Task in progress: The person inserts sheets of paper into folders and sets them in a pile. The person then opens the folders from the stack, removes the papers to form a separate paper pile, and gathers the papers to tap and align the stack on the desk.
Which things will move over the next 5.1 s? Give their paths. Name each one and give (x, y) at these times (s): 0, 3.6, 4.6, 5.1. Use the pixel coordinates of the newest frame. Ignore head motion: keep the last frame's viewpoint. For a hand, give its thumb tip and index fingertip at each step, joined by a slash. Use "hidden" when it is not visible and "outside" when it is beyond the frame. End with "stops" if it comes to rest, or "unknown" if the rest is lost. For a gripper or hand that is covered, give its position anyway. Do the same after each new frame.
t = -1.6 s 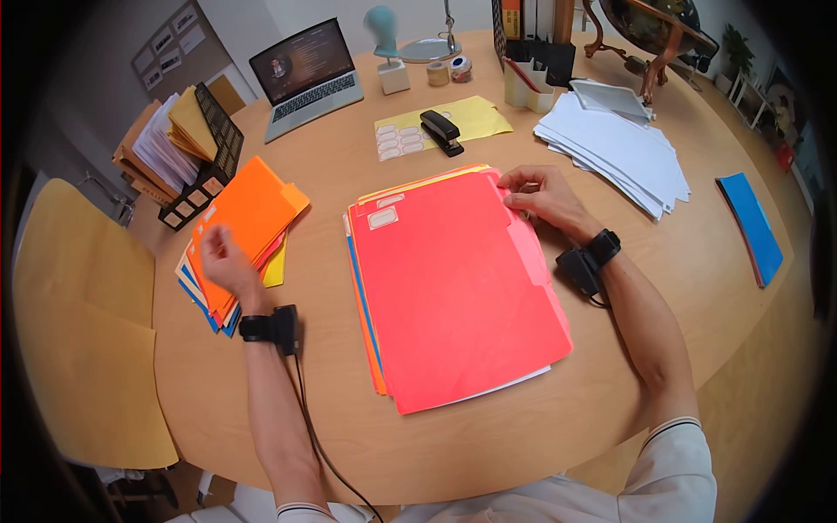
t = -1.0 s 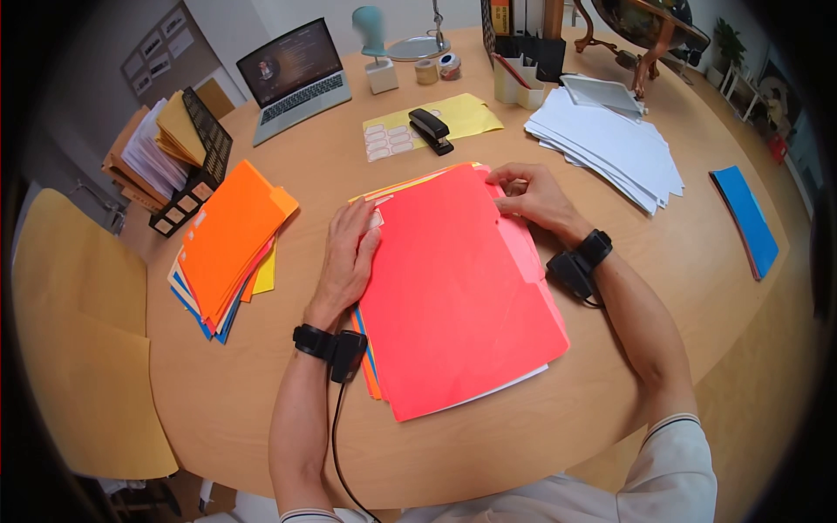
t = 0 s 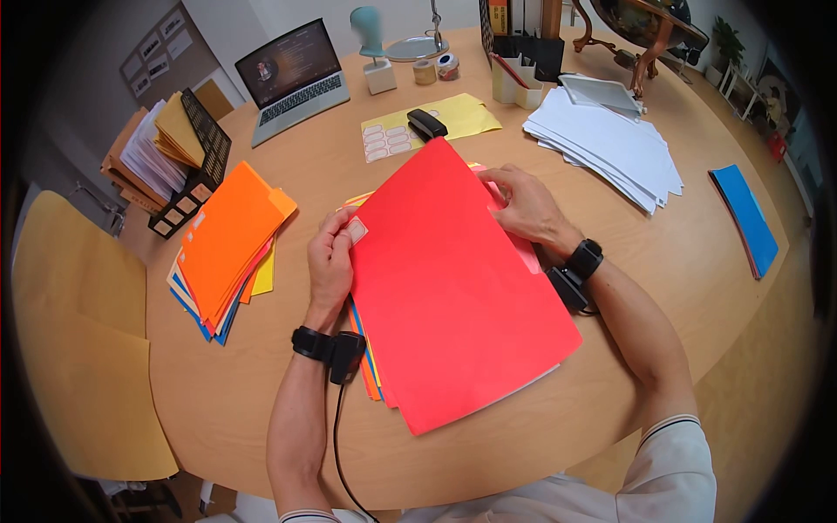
red file folder: (455, 290) (405, 319) (409, 316) (461, 290)
left hand: (347, 231)/(354, 210) (299, 257)/(317, 236) (305, 255)/(319, 236) (348, 226)/(342, 215)
right hand: (480, 215)/(478, 181) (678, 156)/(671, 156) (590, 121)/(584, 133) (514, 166)/(523, 209)

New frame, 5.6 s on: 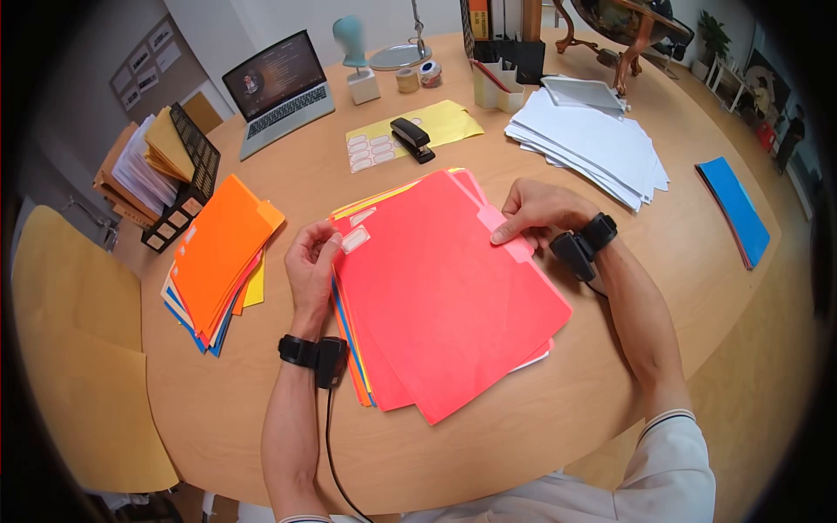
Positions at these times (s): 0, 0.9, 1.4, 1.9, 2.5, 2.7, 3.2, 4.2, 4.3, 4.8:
red file folder: (447, 294) (440, 286) (453, 266) (451, 264) (408, 190) (382, 173) (223, 197) (215, 249) stops
red file folder: (387, 390) (387, 390) (387, 390) (387, 390) (387, 390) (387, 390) (387, 390) (430, 289) (431, 288) (441, 285)
left hand: (336, 236)/(333, 229) (348, 238)/(344, 219) (350, 239)/(341, 216) (345, 236)/(336, 217) (338, 242)/(351, 234) (325, 231)/(337, 224) (199, 259)/(208, 256) (243, 238)/(246, 236) (286, 234)/(287, 230) (386, 267)/(357, 221)
right hand: (496, 239)/(522, 241) (492, 231)/(515, 241) (509, 200)/(528, 214) (506, 220)/(510, 215) (493, 166)/(484, 171) (487, 167)/(473, 170) (486, 186)/(479, 188) (479, 203)/(476, 196) stops

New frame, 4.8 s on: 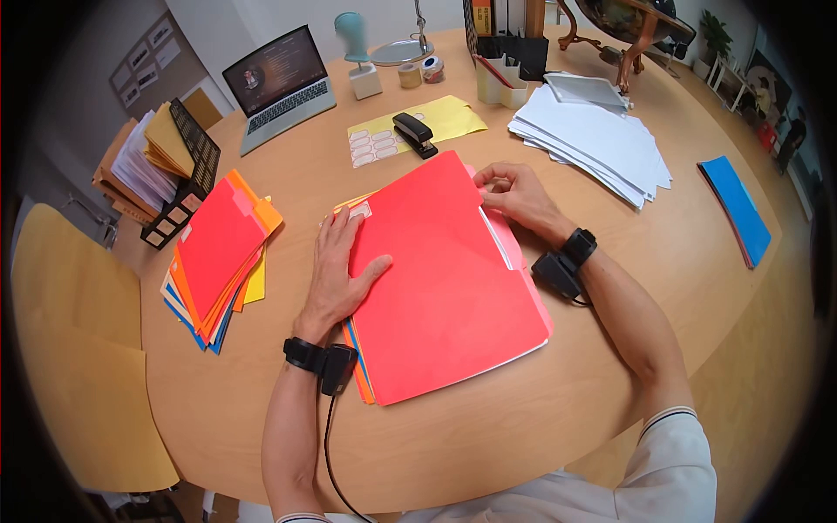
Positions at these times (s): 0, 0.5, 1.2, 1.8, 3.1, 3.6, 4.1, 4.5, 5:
red file folder: (445, 281) (444, 277) (426, 276) (426, 271) (347, 326) (356, 328) (356, 327) (364, 327) (351, 328)
white paper sheets: (497, 239) (497, 239) (497, 239) (497, 239) (438, 300) (463, 281) (462, 274) (486, 249) (466, 282)
right hand: (476, 200)/(476, 189) (482, 183)/(466, 165) (431, 249)/(402, 187) (441, 280)/(419, 237) (475, 217)/(464, 169) (497, 201)/(493, 171) (482, 199)/(472, 183) (515, 171)/(508, 170) (493, 194)/(483, 195)

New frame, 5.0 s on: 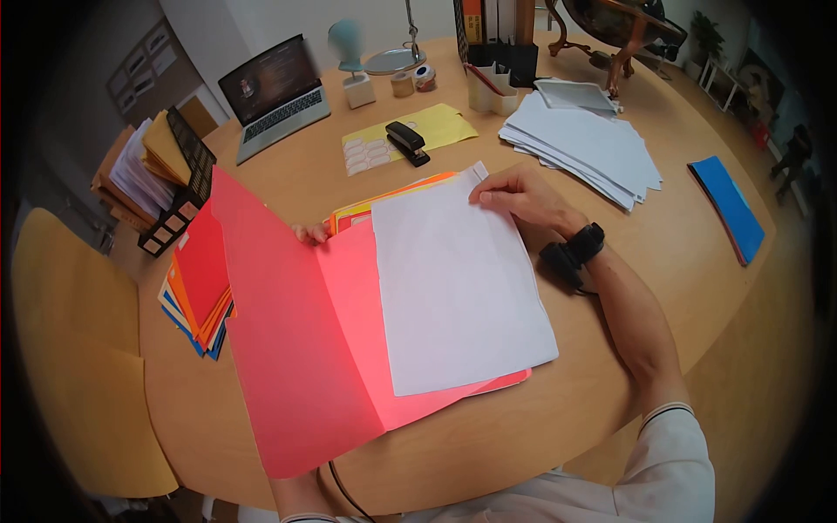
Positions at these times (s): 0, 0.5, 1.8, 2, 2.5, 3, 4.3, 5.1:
red file folder: (347, 333) (363, 324) (417, 300) (411, 293) (443, 308) (425, 280) (225, 244) (222, 255)
red file folder: hidden (375, 384) (375, 384) (375, 384) (375, 384) (375, 384) (375, 384) (434, 315)
white paper sheets: (458, 285) (552, 151) (586, 143) stops
left hand: (278, 244)/(288, 254) (292, 238)/(303, 249) (290, 227)/(301, 240) (301, 226)/(305, 226) (340, 234)/(324, 210) (306, 227)/(292, 213) (193, 266)/(187, 265) (405, 250)/(379, 212)
right hand: (484, 200)/(474, 201) (617, 143)/(609, 141) (583, 133)/(579, 134) (531, 133)/(512, 161) (473, 210)/(474, 185) (469, 234)/(473, 233) (473, 198)/(468, 196) (467, 198)/(463, 197)

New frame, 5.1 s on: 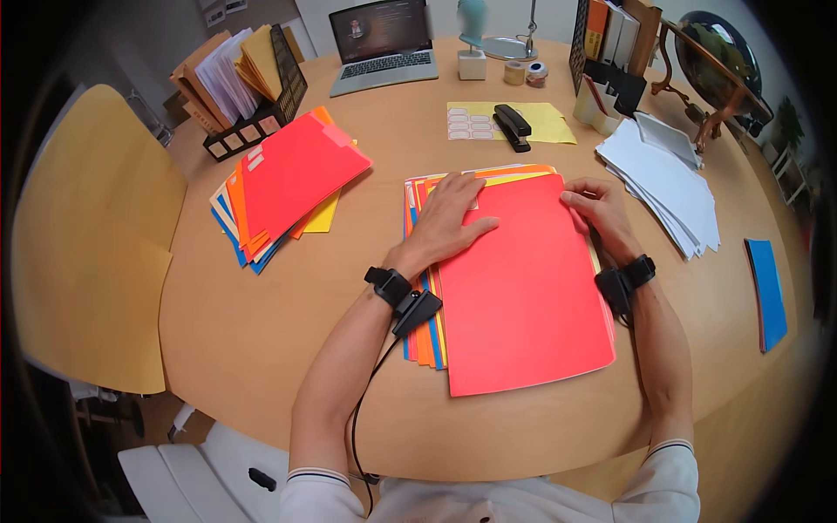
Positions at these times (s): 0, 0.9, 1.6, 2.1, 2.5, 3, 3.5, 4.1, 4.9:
red file folder: (523, 288) (543, 278) (429, 290) (417, 294) (456, 302) (472, 295) (470, 294) (465, 295) (464, 289)
white paper sheets: hidden hidden (523, 294) (523, 291) (549, 237) (632, 115) (685, 169) (674, 181) (673, 187)
left hand: (493, 224)/(478, 181) (454, 175)/(461, 172) (397, 173)/(407, 185) (370, 181)/(387, 186) (421, 65)/(440, 70) (396, 173)/(414, 182) (388, 185)/(411, 189) (387, 182)/(393, 196) (379, 187)/(392, 196)
right hand: (565, 196)/(560, 194) (573, 169)/(550, 170) (549, 229)/(573, 217) (549, 229)/(572, 229) (584, 190)/(584, 194) (658, 161)/(655, 161) (690, 204)/(685, 202) (682, 216)/(675, 215) (680, 196)/(662, 207)

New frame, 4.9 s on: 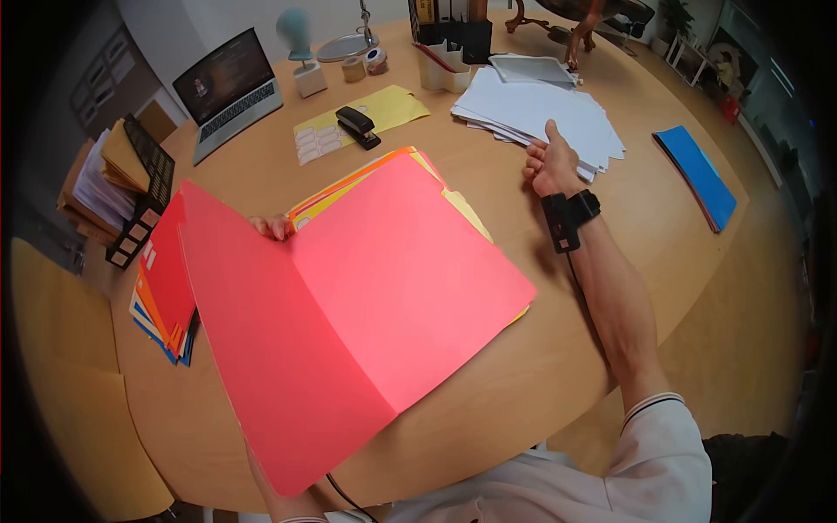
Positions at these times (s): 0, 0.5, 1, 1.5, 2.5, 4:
red file folder: (347, 314) (392, 252) (383, 249) (362, 163) (184, 246) (184, 256)
yellow file folder: (343, 195) (343, 195) (343, 195) (343, 195) (391, 269) (299, 307)
left hand: (241, 248)/(255, 250) (266, 202)/(274, 229) (267, 204)/(268, 201) (330, 227)/(332, 208) (157, 288)/(132, 289) (252, 213)/(271, 222)
right hand: (557, 121)/(542, 140) (451, 124)/(420, 194) (428, 184)/(425, 193) (459, 119)/(444, 114) (448, 189)/(437, 179) (403, 223)/(400, 170)

